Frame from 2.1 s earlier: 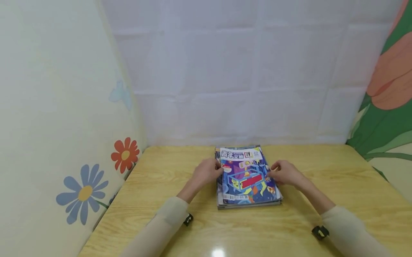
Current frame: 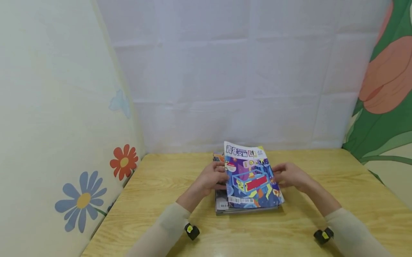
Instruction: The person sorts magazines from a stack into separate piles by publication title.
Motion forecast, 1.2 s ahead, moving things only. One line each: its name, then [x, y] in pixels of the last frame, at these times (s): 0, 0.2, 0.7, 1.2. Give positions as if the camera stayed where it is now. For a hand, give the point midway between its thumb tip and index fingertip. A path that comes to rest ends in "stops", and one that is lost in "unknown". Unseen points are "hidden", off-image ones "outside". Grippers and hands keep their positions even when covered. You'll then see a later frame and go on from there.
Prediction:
purple illustrated magazine: [252, 176] [254, 173] [261, 168] [281, 167]
left hand: [214, 169] [214, 168] [222, 163] [240, 163]
right hand: [258, 175] [259, 172] [266, 165] [283, 163]

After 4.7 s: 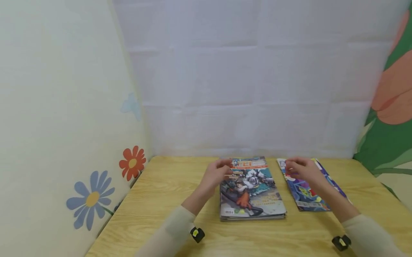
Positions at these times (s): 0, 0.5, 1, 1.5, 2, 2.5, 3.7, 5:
comic magazine with orange title: [250, 187] [250, 187] [250, 187] [247, 187] [247, 187] [248, 186] [241, 181] [182, 176]
left hand: [217, 164] [205, 169] [207, 175] [209, 179] [210, 180] [211, 179] [203, 175] [151, 169]
right hand: [271, 161] [262, 162] [260, 168] [258, 181] [259, 177] [259, 177] [252, 176] [195, 173]

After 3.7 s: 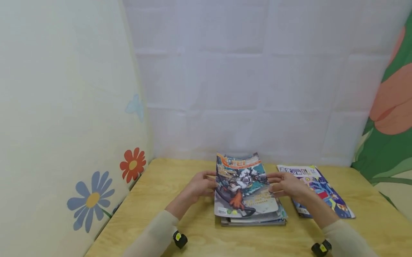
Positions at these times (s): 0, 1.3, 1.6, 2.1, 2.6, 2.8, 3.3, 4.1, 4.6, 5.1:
comic magazine with orange title: [245, 186] [184, 179] [177, 183] [177, 185] stops
white magazine with beach cover: [261, 219] [261, 219] [261, 219] [261, 219] [261, 219] [261, 219] [261, 219] [261, 219] [261, 219] [252, 191]
left hand: [204, 178] [151, 171] [146, 174] [145, 177] [142, 178] [144, 174] [157, 165] [192, 176] [208, 177] [214, 182]
right hand: [253, 181] [196, 176] [189, 181] [190, 184] [193, 186] [194, 185] [201, 177] [239, 180] [250, 179] [253, 179]

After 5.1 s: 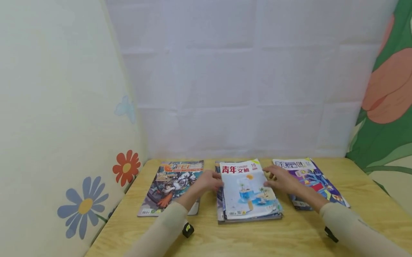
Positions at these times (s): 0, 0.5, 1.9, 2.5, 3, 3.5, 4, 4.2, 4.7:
white magazine with beach cover: [248, 188] [248, 188] [250, 176] [253, 173] [258, 173] [273, 172] [295, 171] [302, 172] [309, 177]
left hand: [210, 180] [211, 180] [212, 166] [213, 163] [216, 164] [231, 164] [252, 163] [259, 165] [268, 171]
right hand: [249, 175] [249, 177] [256, 164] [260, 162] [266, 162] [280, 161] [297, 159] [302, 160] [309, 165]

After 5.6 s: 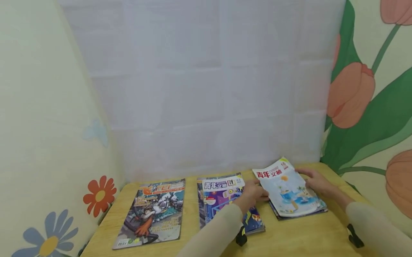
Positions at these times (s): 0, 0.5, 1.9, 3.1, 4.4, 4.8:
white magazine with beach cover: [287, 188] [289, 197] stops
purple illustrated magazine: [227, 199] [227, 199] [227, 199] [226, 211] [221, 193] [223, 190]
left hand: [250, 185] [241, 180] [189, 188] [192, 194] [193, 182] [193, 177]
right hand: [286, 175] [280, 167] [231, 189] [235, 192] [234, 172] [237, 170]

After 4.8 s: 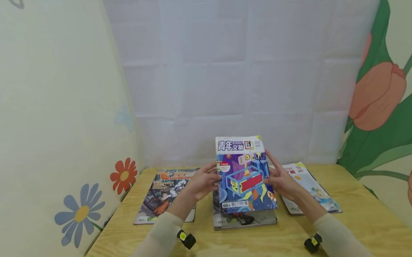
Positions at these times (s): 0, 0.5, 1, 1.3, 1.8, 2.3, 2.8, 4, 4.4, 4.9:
purple illustrated magazine: [245, 173] [245, 169] [247, 167] [248, 167] [254, 165] [276, 170] [293, 178] [299, 184] stops
left hand: [209, 167] [206, 163] [208, 161] [208, 160] [216, 160] [239, 164] [255, 174] [263, 180] [257, 177] [250, 173]
right hand: [251, 163] [253, 160] [255, 159] [255, 158] [263, 157] [283, 162] [295, 168] [299, 173] [304, 172] [284, 169]

